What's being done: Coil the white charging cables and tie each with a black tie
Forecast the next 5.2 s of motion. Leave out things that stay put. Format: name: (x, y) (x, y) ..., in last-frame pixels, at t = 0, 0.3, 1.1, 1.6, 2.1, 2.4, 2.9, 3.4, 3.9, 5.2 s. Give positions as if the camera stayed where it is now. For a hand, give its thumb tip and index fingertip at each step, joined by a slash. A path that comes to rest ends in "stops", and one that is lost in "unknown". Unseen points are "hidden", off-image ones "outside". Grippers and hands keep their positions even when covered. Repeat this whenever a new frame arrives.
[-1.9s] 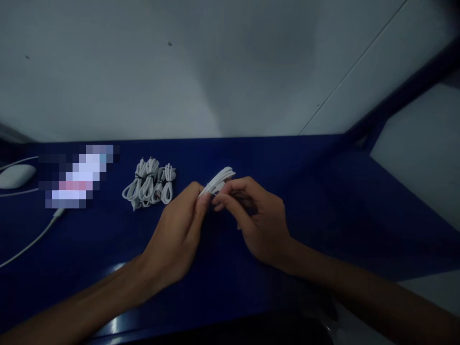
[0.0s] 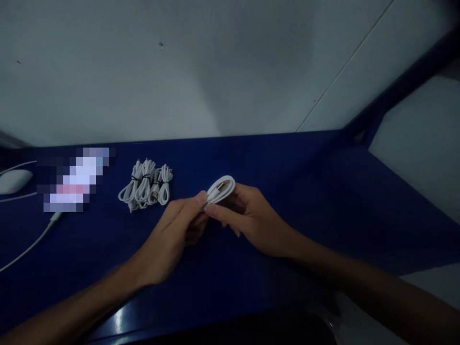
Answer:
coiled white charging cable: (208, 198) (211, 199) (211, 199) (210, 230) (209, 224) (214, 196) (213, 197) (211, 197) (208, 198) (215, 194)
thin twist tie: hidden hidden hidden hidden (208, 218) (209, 214) (211, 209) (212, 203) (209, 203) hidden
left hand: (208, 195)/(189, 227) (212, 195)/(197, 231) (213, 197)/(208, 224) (229, 210)/(235, 199) (221, 194)/(226, 189) (218, 194)/(217, 208) (217, 194)/(213, 227) (220, 191)/(202, 222) (217, 188)/(200, 223) (216, 202)/(217, 191)
right hand: (203, 212)/(205, 210) (203, 213)/(211, 216) (204, 212)/(211, 213) (206, 230)/(219, 241) (206, 230)/(209, 235) (208, 201)/(210, 205) (206, 210)/(210, 211) (206, 217)/(212, 201) (205, 214)/(206, 208) (218, 198)/(215, 206)

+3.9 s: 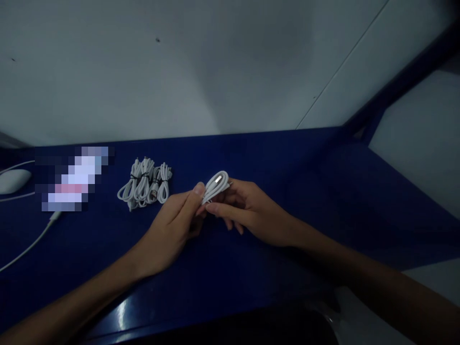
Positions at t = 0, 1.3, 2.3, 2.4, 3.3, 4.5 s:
coiled white charging cable: (207, 196) (214, 192) (210, 195) (210, 196) (210, 193) (214, 189)
thin twist tie: (208, 201) hidden hidden hidden hidden (216, 190)
left hand: (216, 186)/(200, 221) (216, 200)/(216, 189) (209, 204)/(213, 211) (208, 204)/(211, 212) (211, 199)/(215, 211) (215, 195)/(216, 193)
right hand: (205, 212)/(206, 206) (218, 196)/(214, 204) (212, 199)/(220, 211) (213, 199)/(219, 211) (205, 203)/(217, 212) (217, 190)/(221, 204)

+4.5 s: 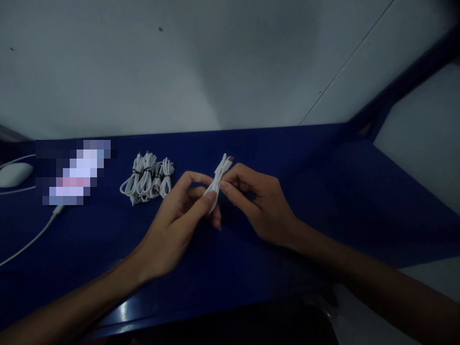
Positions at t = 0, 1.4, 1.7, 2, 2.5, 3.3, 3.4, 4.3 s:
coiled white charging cable: (216, 184) (213, 198) (220, 190) (213, 185) (215, 187) (221, 189) (222, 184) (216, 178)
left hand: (218, 190)/(218, 188) (211, 181)/(216, 166) (215, 193)/(224, 181) (218, 188)/(210, 163) (207, 189)/(223, 171) (208, 197)/(228, 182) (212, 194)/(224, 181) (215, 180)/(220, 170)
right hand: (219, 185)/(223, 199) (215, 195)/(221, 206) (219, 185)/(228, 195) (215, 188)/(223, 200) (217, 185)/(224, 195) (218, 186)/(223, 192) (219, 186)/(223, 192) (218, 191)/(223, 184)

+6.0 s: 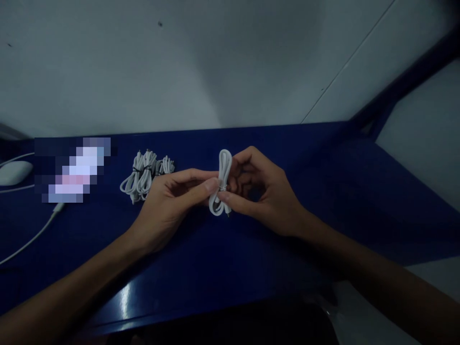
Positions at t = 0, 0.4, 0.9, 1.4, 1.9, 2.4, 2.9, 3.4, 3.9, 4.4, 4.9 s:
thin twist tie: (222, 189) (219, 188) (219, 188) (219, 188) (218, 186) (220, 180) (219, 182) (220, 179) (220, 179) (221, 180) (224, 185)
left hand: (220, 182)/(226, 175) (220, 183)/(221, 180) (222, 185)/(221, 182) (220, 190)/(218, 186) (221, 181)/(229, 182) (221, 181)/(228, 175) (220, 184)/(225, 177) (221, 181)/(222, 169) (219, 186)/(223, 179) (224, 188)/(220, 181) (221, 187)/(220, 185)
right hand: (218, 205)/(230, 180) (218, 200)/(225, 180) (219, 197)/(226, 179) (221, 201)/(226, 179) (215, 200)/(229, 176) (222, 181)/(223, 173) (220, 187)/(221, 177) (222, 185)/(227, 178) (223, 184)/(226, 178) (222, 185)/(225, 184) (225, 185)/(235, 188)

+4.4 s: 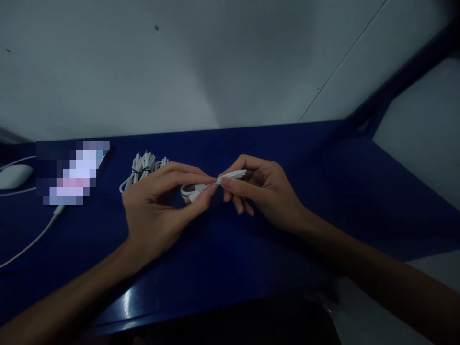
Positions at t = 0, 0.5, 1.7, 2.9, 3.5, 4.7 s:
coiled white charging cable: (216, 182) (222, 185) (215, 178) (211, 199) (211, 197) (216, 192)
left hand: (220, 188)/(217, 181) (218, 187)/(217, 186) (210, 171)/(212, 159) (208, 173)/(210, 165) (212, 175)/(209, 169) (209, 181)/(221, 171)
right hand: (219, 186)/(222, 184) (221, 185)/(232, 188) (220, 175)/(225, 202) (210, 200)/(189, 213) (208, 201)/(207, 219) (223, 195)/(239, 215)

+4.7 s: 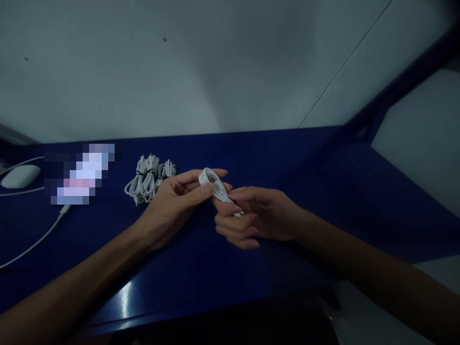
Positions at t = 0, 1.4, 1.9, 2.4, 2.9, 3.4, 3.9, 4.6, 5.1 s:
coiled white charging cable: (221, 193) (211, 203) (211, 202) (220, 197) stops
left hand: (214, 183)/(225, 173) (213, 184)/(207, 216) (207, 185)/(205, 217) (226, 202)/(227, 193) (228, 204)/(228, 196) (227, 206)/(223, 202) (225, 206)/(223, 201) (225, 208)/(222, 202) (227, 207)/(226, 197)
right hand: (227, 196)/(243, 215) (211, 202)/(221, 225) (210, 192)/(213, 223) (220, 180)/(241, 208) stops

